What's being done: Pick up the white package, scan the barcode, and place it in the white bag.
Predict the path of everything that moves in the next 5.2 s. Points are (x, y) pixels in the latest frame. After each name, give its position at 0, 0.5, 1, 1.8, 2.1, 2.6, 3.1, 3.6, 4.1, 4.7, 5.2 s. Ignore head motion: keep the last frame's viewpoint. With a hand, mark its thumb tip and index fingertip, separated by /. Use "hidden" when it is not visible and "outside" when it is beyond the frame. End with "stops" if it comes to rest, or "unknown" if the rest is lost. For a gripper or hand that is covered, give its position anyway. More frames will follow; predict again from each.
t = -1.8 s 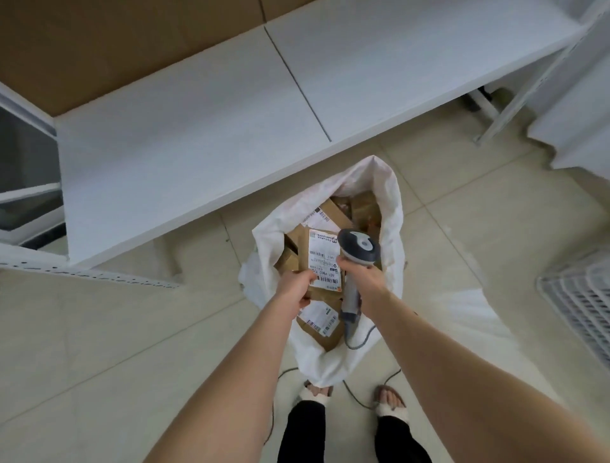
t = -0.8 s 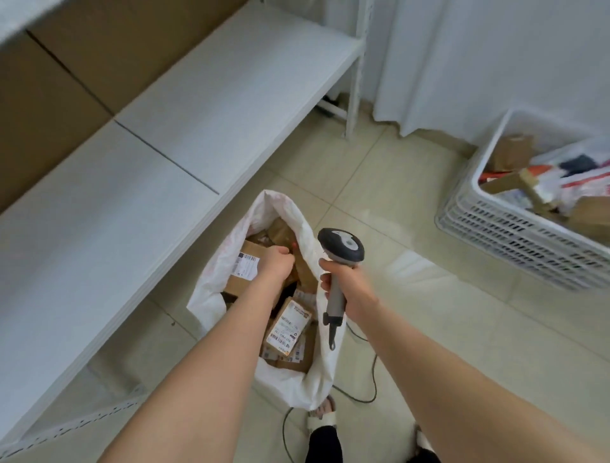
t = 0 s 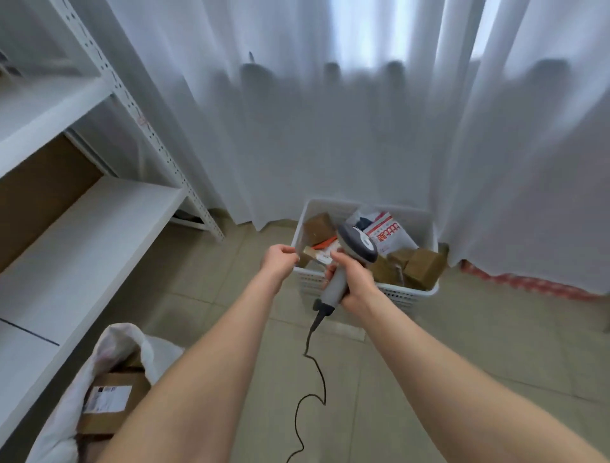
gray corded barcode scanner: (347, 263) (408, 204) (412, 209) (405, 222) (404, 211) (412, 179) (437, 159) (451, 118) (442, 93) (425, 82) (415, 86)
white mailer with red print: (386, 234) (386, 234) (385, 240) (378, 247) (369, 217) (370, 201) (375, 187) (373, 151) (364, 125) (368, 111) (368, 111)
left hand: (295, 260)/(296, 252) (363, 203)/(360, 200) (385, 212)/(378, 210) (378, 216)/(374, 215) (370, 195)/(366, 192) (379, 190)/(387, 185) (385, 143)/(354, 171) (373, 127)/(363, 127) (355, 90)/(352, 94) (378, 80)/(376, 88) (402, 99)/(391, 106)
right hand: (326, 255)/(330, 257) (393, 198)/(391, 203) (401, 205)/(401, 210) (395, 217)/(396, 224) (393, 207)/(393, 213) (394, 182)/(398, 189) (418, 174)/(414, 172) (427, 133)/(435, 122) (418, 104)/(422, 99) (405, 92)/(405, 87) (397, 102)/(398, 93)

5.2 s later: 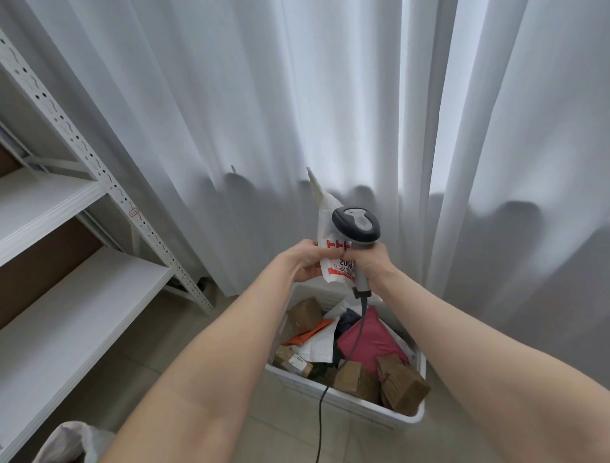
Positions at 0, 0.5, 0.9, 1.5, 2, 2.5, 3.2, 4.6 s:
gray corded barcode scanner: (358, 243) (368, 255) (365, 271) (363, 271) (354, 265) (343, 261) (330, 266) (107, 400)
white mailer with red print: (333, 234) (326, 247) (318, 252) (316, 250) (311, 248) (305, 244) (295, 242) outside
left hand: (344, 257)/(339, 254) (320, 249)/(315, 243) (313, 251)/(306, 245) (309, 250)/(305, 243) (299, 248)/(297, 241) (291, 246)/(292, 238) (280, 244)/(280, 236) outside
right hand: (339, 259)/(343, 246) (349, 263)/(348, 256) (349, 274)/(348, 273) (347, 275)/(350, 275) (339, 270)/(341, 269) (327, 267)/(329, 266) (313, 271)/(315, 270) (77, 430)/(102, 404)

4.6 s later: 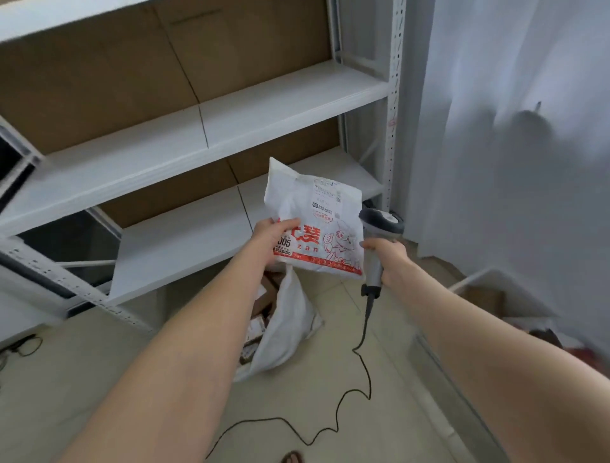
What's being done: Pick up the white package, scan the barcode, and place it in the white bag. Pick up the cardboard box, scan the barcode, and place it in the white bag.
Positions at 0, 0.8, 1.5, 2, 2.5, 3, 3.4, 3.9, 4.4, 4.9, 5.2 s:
gray corded barcode scanner: (377, 242) (261, 259) (270, 288) (270, 271) (361, 270) (585, 378) outside (588, 409) (609, 402) outside outside
white mailer with red print: (316, 220) (228, 260) (255, 302) (254, 290) (254, 290) (254, 290) hidden hidden hidden hidden hidden
long cardboard box with blue-marked label: (518, 393) (518, 393) (518, 393) (518, 393) (518, 393) (518, 393) (518, 393) (520, 396) (555, 363) outside outside
left hand: (304, 225)/(294, 226) (217, 263)/(217, 262) (240, 300)/(228, 294) (246, 272)/(248, 268) (338, 255)/(341, 248) (518, 331)/(517, 315) (569, 355)/(560, 338) (546, 399)/(517, 359) (561, 355)/(531, 329) outside outside
right hand: (358, 247)/(369, 243) (248, 259)/(257, 260) (259, 289)/(266, 289) (258, 271)/(264, 270) (348, 267)/(352, 265) (561, 358)/(555, 357) outside (569, 393)/(570, 394) (591, 384)/(588, 385) outside outside

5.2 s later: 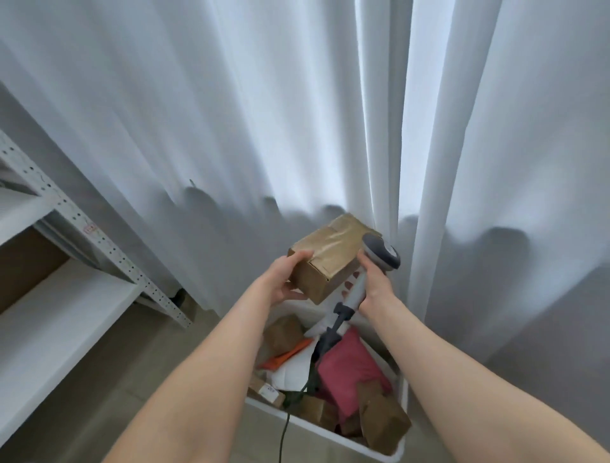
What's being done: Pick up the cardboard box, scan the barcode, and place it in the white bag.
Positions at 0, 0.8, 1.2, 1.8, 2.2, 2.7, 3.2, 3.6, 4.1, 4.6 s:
gray corded barcode scanner: (372, 265) (368, 235) (363, 233) (345, 224) (340, 227) (348, 225) (354, 230) (317, 253) (115, 358) outside
long cardboard box with blue-marked label: (332, 256) (315, 218) (306, 212) (299, 230) (295, 232) (296, 234) (298, 237) (258, 257) (58, 381) outside
left hand: (315, 256)/(308, 261) (297, 211)/(294, 213) (299, 220)/(295, 210) (305, 248)/(281, 225) (303, 249)/(273, 227) (303, 252)/(275, 230) (305, 256)/(277, 235) (254, 269)/(244, 270) (38, 418)/(41, 412) outside
right hand: (350, 248)/(352, 258) (341, 218)/(338, 219) (335, 218)/(334, 221) (325, 230)/(322, 229) (322, 236)/(317, 235) (328, 234)/(326, 232) (333, 239)/(331, 237) (295, 263)/(296, 263) (73, 372)/(81, 367) outside

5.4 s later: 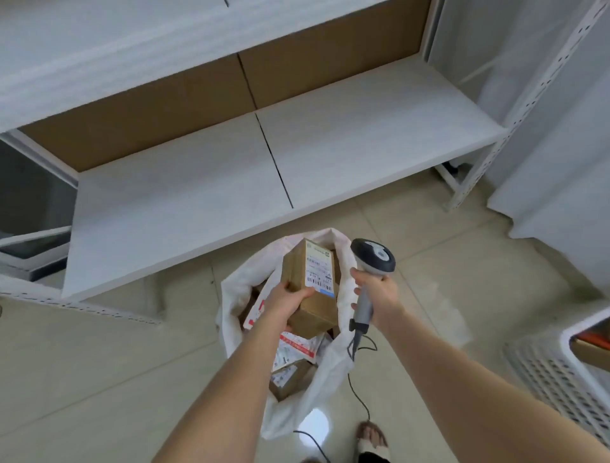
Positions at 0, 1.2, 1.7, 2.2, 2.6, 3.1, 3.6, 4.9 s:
gray corded barcode scanner: (369, 275) (355, 287) (587, 357) hidden outside outside outside outside
long cardboard box with blue-marked label: (311, 286) (315, 263) stops
left hand: (316, 286)/(298, 284) (313, 268)/(306, 265) (498, 281)/(488, 261) outside outside outside outside outside
right hand: (349, 275)/(358, 277) (339, 280)/(344, 280) (547, 329)/(554, 338) outside outside outside outside outside

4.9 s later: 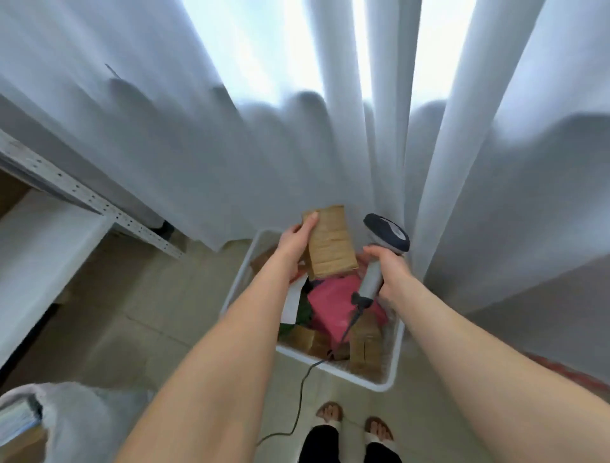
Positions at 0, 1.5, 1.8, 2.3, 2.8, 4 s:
gray corded barcode scanner: (381, 251) (273, 129) (257, 122) (252, 117) (242, 119) outside
small taped cardboard box with white label: (330, 242) (206, 147) (200, 151) (195, 155) (197, 154) outside
left hand: (321, 212)/(311, 229) (218, 156)/(215, 139) (212, 156)/(212, 142) (207, 158)/(208, 145) (208, 161)/(211, 146) outside
right hand: (354, 247)/(361, 251) (246, 148)/(242, 144) (230, 142)/(223, 138) (224, 144)/(224, 135) (189, 126)/(211, 133) outside

